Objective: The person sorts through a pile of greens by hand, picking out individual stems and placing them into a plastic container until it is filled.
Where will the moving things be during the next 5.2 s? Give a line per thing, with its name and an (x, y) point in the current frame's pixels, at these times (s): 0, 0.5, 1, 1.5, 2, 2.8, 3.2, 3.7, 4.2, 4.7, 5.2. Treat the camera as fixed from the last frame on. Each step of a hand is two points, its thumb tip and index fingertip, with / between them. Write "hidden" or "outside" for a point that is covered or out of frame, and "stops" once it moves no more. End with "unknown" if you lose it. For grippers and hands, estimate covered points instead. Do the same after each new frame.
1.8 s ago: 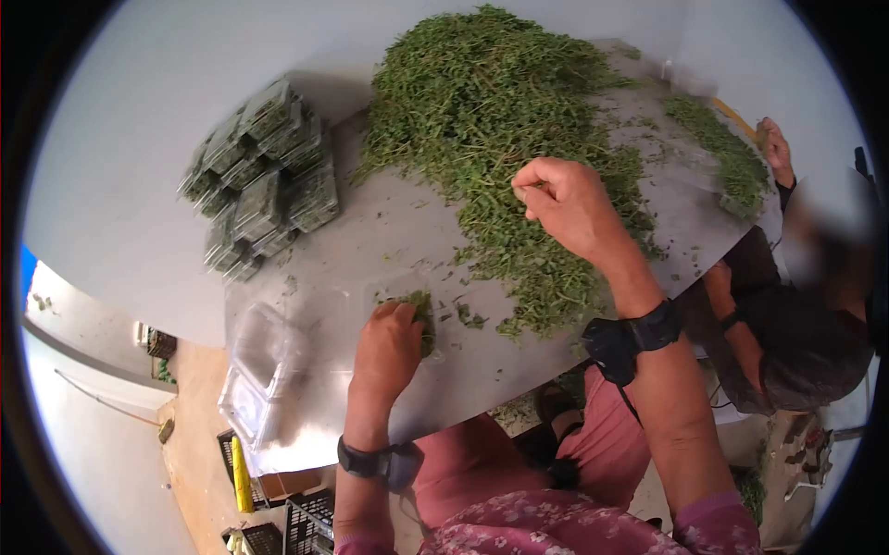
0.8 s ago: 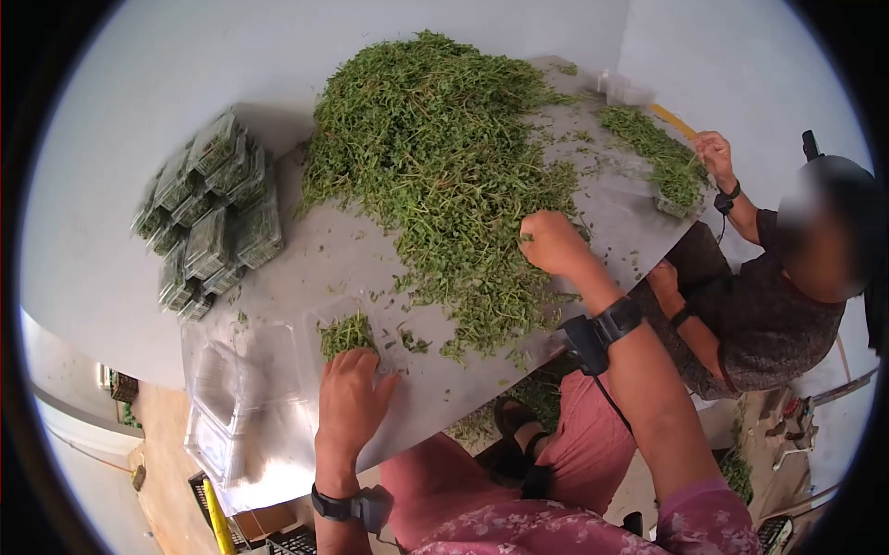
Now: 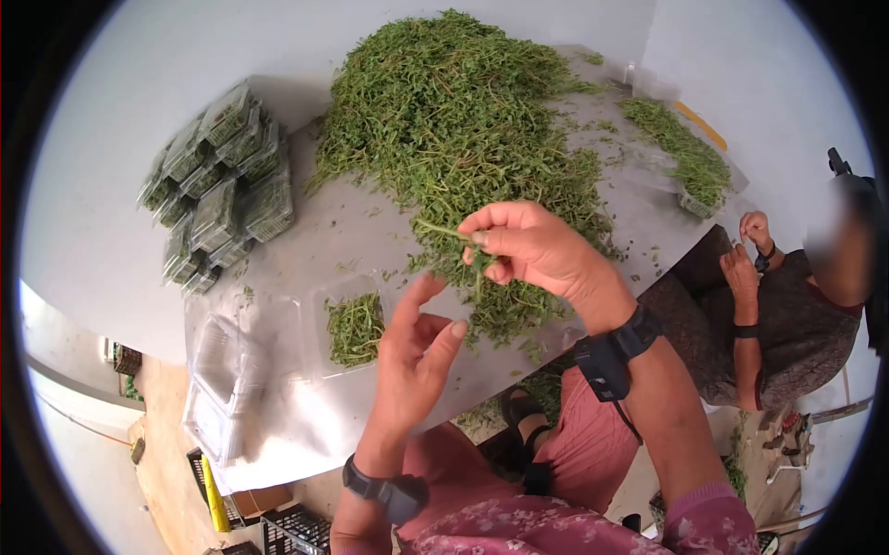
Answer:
long leafy green stem: (465, 243) (451, 246) (445, 296) (409, 305) (451, 315) (356, 307) hidden hidden hidden hidden hidden
small green sprig: hidden hidden hidden hidden hidden hidden (536, 203) (491, 233) (452, 267) (420, 288) (316, 314)
left hand: (459, 325)/(436, 286) (437, 313)/(449, 324) (427, 321)/(430, 318) (413, 317)/(424, 317) (455, 337)/(461, 347) (365, 320)/(359, 324) (375, 327)/(369, 321) (431, 301)/(418, 266) (443, 292)/(452, 298) (417, 302)/(429, 307) (317, 307)/(322, 295)
right hand: (480, 237)/(463, 234) (463, 242)/(450, 235) (457, 281)/(447, 278) (466, 288)/(458, 295) (468, 292)/(459, 296) (528, 243)/(518, 226) (539, 205)/(536, 203) (483, 248)/(471, 251) (451, 252)/(449, 264) (432, 248)/(443, 253) (372, 261)/(384, 280)

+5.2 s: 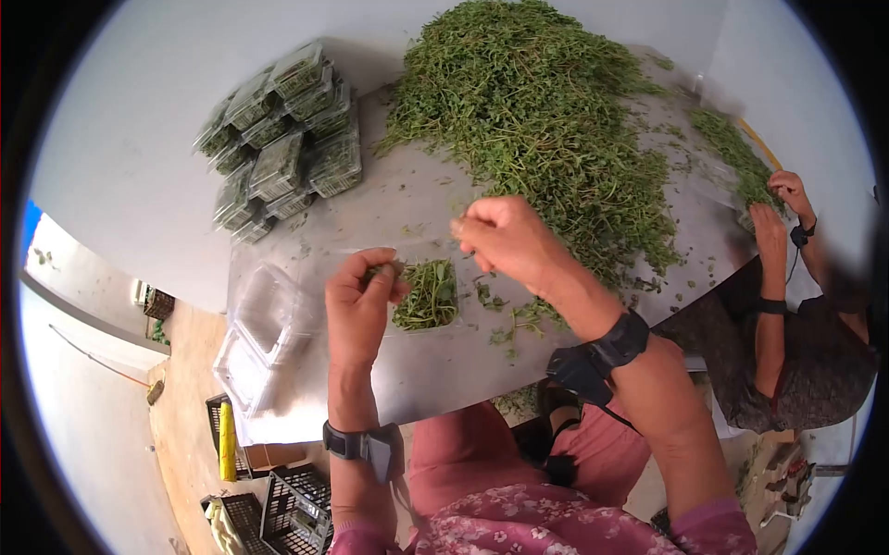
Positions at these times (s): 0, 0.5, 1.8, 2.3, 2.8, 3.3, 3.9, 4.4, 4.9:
bunch of green stems: hidden hidden hidden hidden (606, 201) (600, 213) (538, 233) (505, 244) (394, 245)
short leafy green sprig: hidden hidden hidden hidden hidden hidden hidden (544, 223) (558, 205)
left hand: (388, 264)/(394, 252) (405, 293)/(406, 273) (453, 306)/(455, 295) (451, 302)/(451, 298) (496, 320)/(500, 303) (550, 339)/(557, 310) (554, 256)/(512, 226) (519, 258)/(531, 262) (412, 267)/(410, 277)
right hand: (454, 224)/(463, 245) (518, 309)/(514, 315) (571, 194)/(568, 198) (620, 209)/(619, 193) (613, 206)/(607, 190) (604, 182)/(603, 183) (546, 215)/(538, 219) (543, 211)/(537, 197) (551, 206)/(542, 194)

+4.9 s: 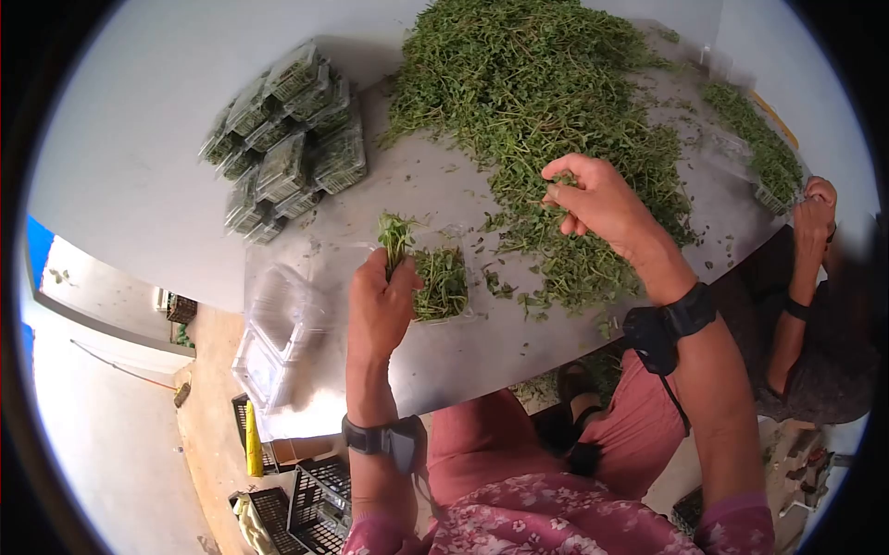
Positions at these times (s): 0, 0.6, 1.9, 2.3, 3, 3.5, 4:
bunch of green stems: (394, 239) (434, 255) hidden hidden hidden hidden hidden
short leafy green sprig: (561, 187) (552, 187) (482, 220) (483, 216) (454, 249) (397, 281) hidden
left hand: (414, 259)/(413, 269) (423, 270)/(415, 253) (485, 239)/(500, 247) (476, 253)/(486, 267) (467, 259)/(475, 274) (384, 273)/(394, 281) (401, 278)/(391, 263)
right hand: (553, 189)/(544, 177) (544, 191)/(536, 182) (475, 224)/(463, 221) (480, 214)/(465, 207) (459, 254)/(457, 246) (463, 176)/(468, 184) (474, 183)/(476, 184)

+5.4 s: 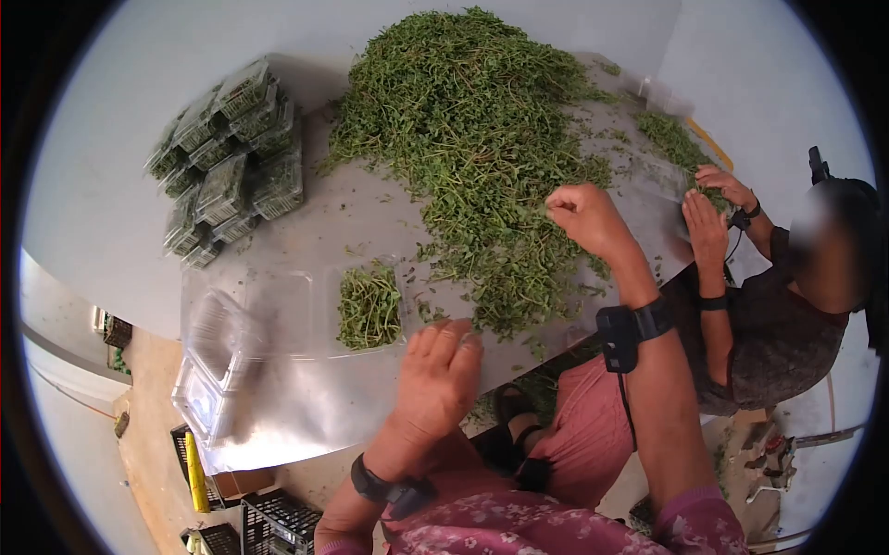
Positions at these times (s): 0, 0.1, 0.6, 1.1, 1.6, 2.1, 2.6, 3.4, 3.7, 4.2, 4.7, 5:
tangled clump of leafy stems: hidden hidden (544, 223) (548, 211) (536, 222) (449, 257) (420, 252) (371, 285) (359, 288) (353, 291) (346, 297) (347, 298)
left hand: (468, 356)/(475, 340) (474, 359)/(481, 342) (469, 356)/(472, 344) (468, 354)/(469, 344) (471, 359)/(476, 343) (386, 262)/(397, 237) (405, 280)/(414, 287) (320, 287)/(338, 275) (342, 291)/(347, 293) (326, 299)/(329, 299) stops
right hand: (548, 216)/(549, 212) (552, 224)/(549, 209) (555, 230)/(540, 213) (552, 204)/(543, 192) (546, 193)/(540, 197) (457, 214)/(445, 222) (430, 210)/(420, 211) (380, 247)/(376, 251) (366, 258)/(364, 262) (369, 270)/(368, 264) (349, 298)/(347, 285) (366, 280)/(363, 275)

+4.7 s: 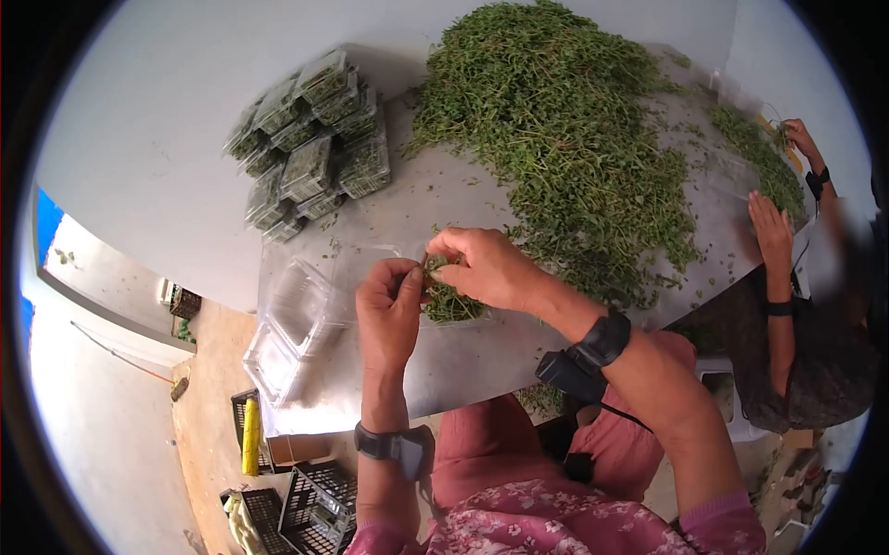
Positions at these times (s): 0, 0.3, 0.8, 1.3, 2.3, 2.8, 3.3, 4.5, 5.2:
tangled clump of leafy stems: (436, 269) (437, 270) (447, 264) (458, 262) hidden hidden hidden hidden hidden
left hand: (415, 268)/(419, 268) (418, 270)/(420, 271) (432, 269)/(434, 274) (443, 270)/(445, 272) (426, 278)/(422, 273) (470, 290)/(454, 265) (455, 303)/(454, 281) (580, 334)/(580, 297) (586, 344)/(583, 313)
right hand: (440, 270)/(438, 259) (456, 254)/(454, 250) (467, 236)/(467, 236) (479, 232)/(478, 230) (471, 231)/(472, 222) (527, 181)/(526, 182) (631, 165)/(627, 164) (653, 223)/(661, 212) (652, 241)/(643, 235)

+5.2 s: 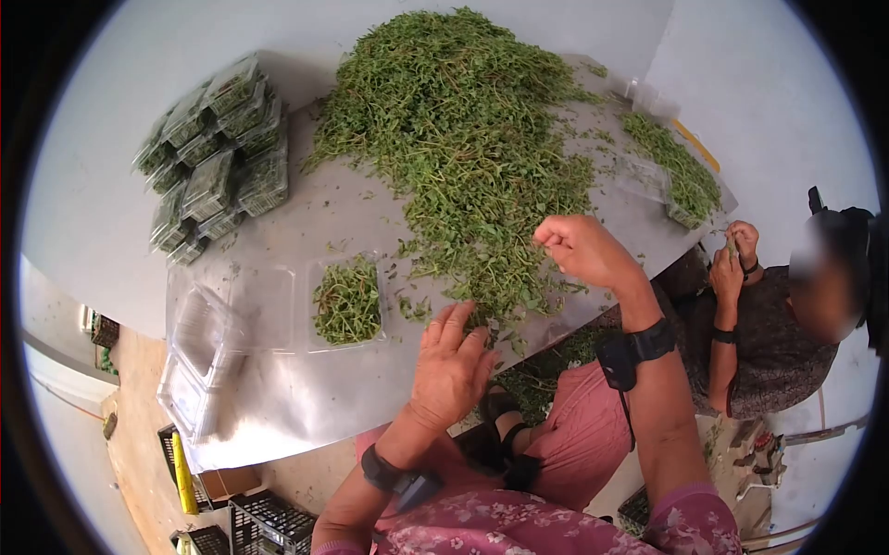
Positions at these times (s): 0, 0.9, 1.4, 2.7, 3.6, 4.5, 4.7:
thin green stem: hidden hidden hidden hidden hidden (494, 224) (456, 240)
left hand: (490, 357)/(483, 326) (493, 358)/(482, 326) (493, 353)/(479, 325) (490, 352)/(479, 325) (487, 352)/(477, 327) (462, 337)/(455, 307) (419, 278)/(412, 235)
right hand: (553, 248)/(544, 243) (507, 234)/(523, 237) (509, 238)/(535, 244) (520, 211)/(524, 215) (555, 216)/(570, 213) (503, 227)/(505, 223) (472, 244)/(476, 239)

